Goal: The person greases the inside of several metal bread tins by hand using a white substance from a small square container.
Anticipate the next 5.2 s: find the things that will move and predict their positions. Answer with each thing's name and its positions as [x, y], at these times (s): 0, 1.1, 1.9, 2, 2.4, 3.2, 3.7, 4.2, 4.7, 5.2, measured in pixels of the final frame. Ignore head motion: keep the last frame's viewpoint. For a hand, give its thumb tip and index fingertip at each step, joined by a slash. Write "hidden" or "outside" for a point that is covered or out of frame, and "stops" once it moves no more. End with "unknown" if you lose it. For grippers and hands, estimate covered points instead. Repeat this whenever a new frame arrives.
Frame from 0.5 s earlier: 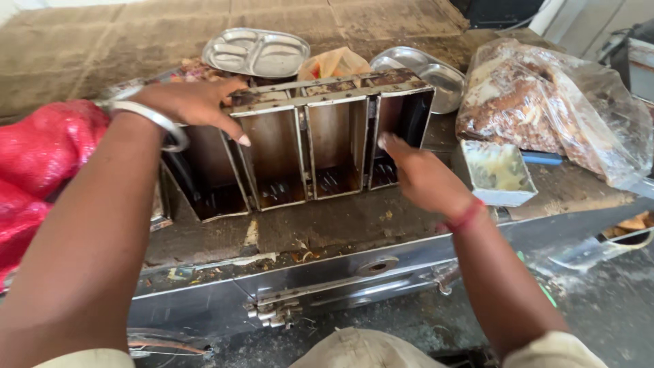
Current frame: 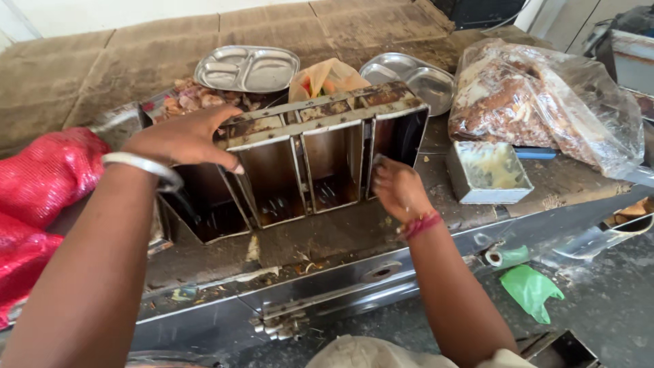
four-compartment metal bread tin: [298, 158] [306, 163] [296, 160] [293, 156] [291, 155] [303, 153] [286, 172] [274, 173] [276, 168] [279, 170]
left hand: [234, 171]/[237, 111] [247, 178]/[238, 119] [237, 114]/[237, 113] [239, 109]/[238, 123] [223, 103]/[240, 110] [237, 114]/[234, 134] [233, 146]/[230, 135] [225, 136]/[220, 120] [221, 144]/[220, 125] [234, 145]/[217, 118]
right hand: [381, 168]/[373, 160] [326, 173]/[318, 159] [275, 196]/[263, 167] [285, 212]/[273, 189] [280, 184]/[270, 175] [215, 213]/[202, 195] [333, 255]/[323, 267] [438, 266]/[442, 263] [464, 178]/[501, 146] [493, 268]/[485, 251]

